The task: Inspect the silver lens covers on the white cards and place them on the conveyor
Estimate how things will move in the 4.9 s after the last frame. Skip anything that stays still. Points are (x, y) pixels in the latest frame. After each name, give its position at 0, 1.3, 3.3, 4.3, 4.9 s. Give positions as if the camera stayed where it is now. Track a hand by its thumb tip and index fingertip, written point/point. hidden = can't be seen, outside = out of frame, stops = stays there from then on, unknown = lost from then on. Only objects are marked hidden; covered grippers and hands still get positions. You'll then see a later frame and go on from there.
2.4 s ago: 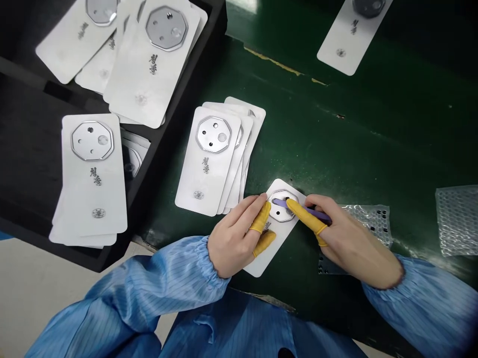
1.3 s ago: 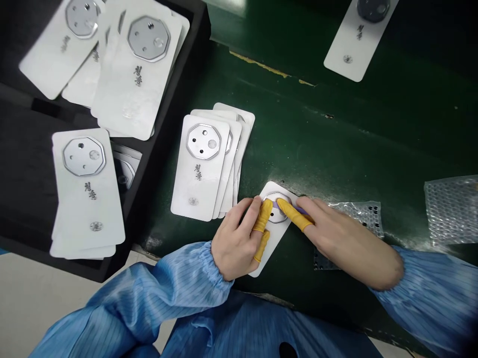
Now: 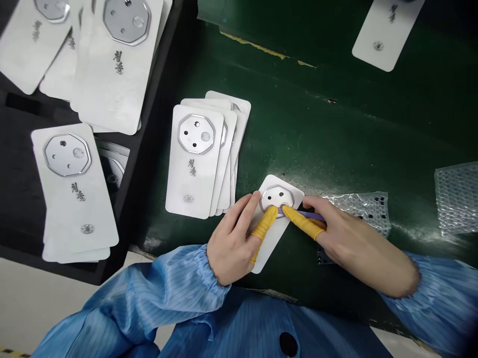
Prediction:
white card with silver lens cover: (270, 223) (265, 214) (197, 174) (202, 173) (202, 173)
white card with silver lens cover: (392, 15) (392, 15) (454, 45) (258, 230) (345, 297)
purple plastic tweezers: (305, 214) (464, 186) stops
clear sheet of black dot stickers: (356, 225) (356, 225) (356, 225) (369, 231) (362, 258)
left hand: (254, 235)/(252, 241) (277, 235)/(268, 214) (241, 182)/(228, 135) (277, 236)/(261, 188) (380, 295)/(357, 270)
right hand: (322, 224)/(301, 226) (316, 212)/(310, 188) (419, 80)/(461, 40) (350, 265)/(351, 255) (384, 302)/(393, 301)

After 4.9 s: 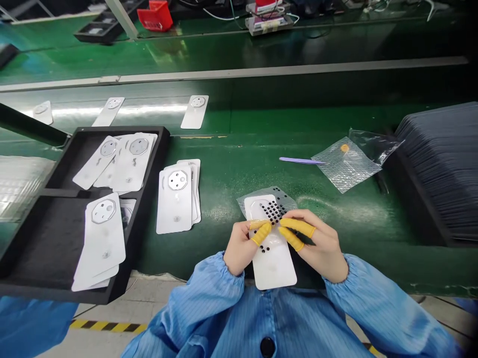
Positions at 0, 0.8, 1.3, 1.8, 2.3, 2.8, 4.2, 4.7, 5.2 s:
white card with silver lens cover: (270, 242) (239, 228) (253, 230) (273, 236) (268, 234) (260, 238) (249, 245) (254, 256) (263, 254)
clear sheet of black dot stickers: (269, 213) (265, 213) (255, 210) (255, 210) (255, 210) (255, 210) (264, 207) stops
left hand: (276, 226)/(279, 226) (246, 226)/(239, 209) (253, 228)/(244, 209) (276, 250)/(271, 240) (271, 251)/(271, 233) (260, 239)/(257, 219) (255, 222)/(253, 219) (260, 232)/(259, 233) (275, 247)/(275, 231)
right hand: (287, 233)/(279, 224) (275, 225)/(268, 220) (291, 228)/(287, 221) unknown

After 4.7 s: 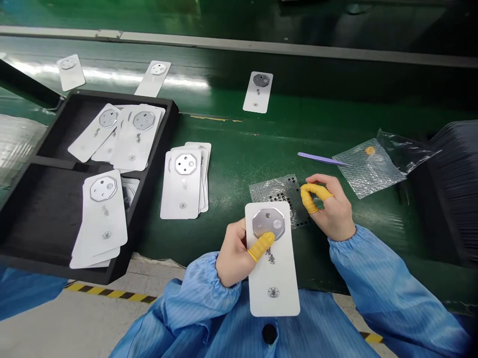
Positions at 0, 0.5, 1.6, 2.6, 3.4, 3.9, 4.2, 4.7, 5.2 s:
white card with silver lens cover: (271, 259) (282, 259) (288, 253) (298, 272) (302, 281) (309, 288) (297, 275) (297, 263) (206, 213)
left hand: (280, 235)/(275, 233) (293, 251)/(294, 234) (296, 250)/(300, 241) (309, 255)/(304, 232) (313, 268)/(311, 242) (320, 277)/(324, 252) (314, 254)/(305, 257) (280, 222)/(295, 224) (204, 183)/(209, 183)
right hand: (305, 193)/(301, 188) (289, 243)/(284, 237) (313, 237)/(301, 219) (311, 245)/(291, 223) (327, 250)/(300, 229) (341, 236)/(340, 201) (315, 232)/(325, 209) (299, 237)/(308, 193) (295, 207)/(291, 175)

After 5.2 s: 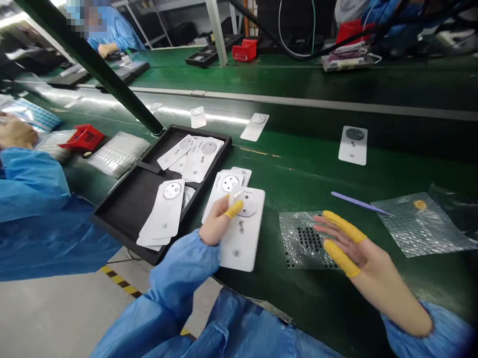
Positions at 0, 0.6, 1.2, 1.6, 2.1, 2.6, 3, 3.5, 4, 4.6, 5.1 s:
white card with silver lens cover: (241, 228) (222, 200) stops
white card with silver lens cover: (353, 145) (354, 142) (316, 177) (273, 217) (285, 258) (299, 266) (299, 266) (299, 266) (280, 253) (302, 264) (279, 240)
clear sheet of black dot stickers: (309, 240) (309, 240) (309, 240) (309, 240) (337, 266) (324, 243) (309, 237) (299, 238) (302, 236) stops
left hand: (248, 202)/(248, 203) (224, 199)/(219, 184) (264, 216)/(262, 200) (274, 210)/(246, 180) (294, 243)/(287, 252) (318, 260)/(316, 256) (308, 256)/(310, 254) (292, 251)/(289, 244) (282, 262)/(258, 215) (312, 298)/(302, 237) (280, 246)/(247, 207)
right hand: (325, 243)/(323, 212) (349, 149)/(360, 147) unknown

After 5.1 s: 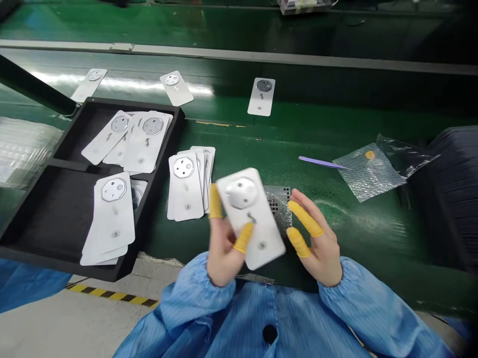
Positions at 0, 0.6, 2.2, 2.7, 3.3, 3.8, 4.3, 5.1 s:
white card with silver lens cover: (250, 219) (256, 247) (268, 235) (274, 235) (177, 182) (178, 189) stops
white card with silver lens cover: (261, 96) (261, 96) (261, 96) (261, 96) (261, 96) (261, 96) (261, 96) (336, 88)
clear sheet of black dot stickers: (274, 207) (281, 224) (250, 198) (250, 198) (250, 198) (282, 214) (277, 207) (286, 219)
left hand: (253, 224)/(213, 188) (267, 229)/(268, 235) (279, 251)/(258, 205) (278, 256)/(275, 234) (175, 189)/(162, 174) (274, 224)/(261, 203) (278, 224)/(275, 216) (333, 102)/(315, 83)
right hand: (287, 231)/(287, 206) (314, 227)/(292, 227) (286, 231)/(268, 219) (276, 250)/(267, 220) (283, 201)/(288, 182) (298, 199)/(296, 186) (281, 225)/(272, 220) (288, 216)/(283, 211)

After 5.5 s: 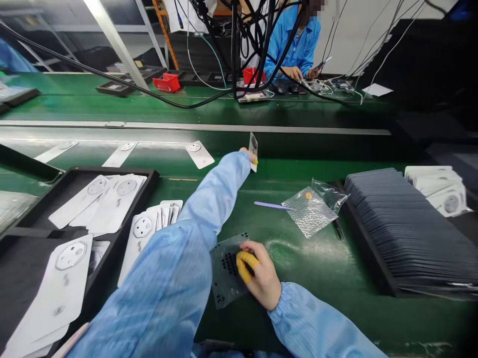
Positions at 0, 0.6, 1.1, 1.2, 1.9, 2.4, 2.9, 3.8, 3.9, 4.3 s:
white card with silver lens cover: (253, 152) (221, 280) (211, 281) (213, 280) (170, 246) (206, 268) (206, 268) (166, 273) (161, 275) (194, 282)
clear sheet of black dot stickers: (232, 268) (214, 265) (214, 265) (214, 265) (227, 264) (230, 257) (230, 250) (210, 255) stops
left hand: (262, 152)/(257, 150) (243, 310)/(248, 296) (237, 314)/(245, 302) (237, 317)/(243, 306) (188, 265)/(149, 232) (224, 273)/(228, 270) (226, 277)/(230, 269) (185, 286)/(179, 256) (178, 287)/(156, 252) (218, 302)/(217, 267)
right hand: (244, 261)/(239, 258) (245, 274)/(243, 264) (233, 304)/(230, 270) (229, 304)/(229, 269) (248, 267)/(236, 259) (251, 257)/(236, 248) (241, 275)/(228, 271) (221, 266)/(217, 264) (225, 262)/(221, 259) (229, 271)/(222, 256)

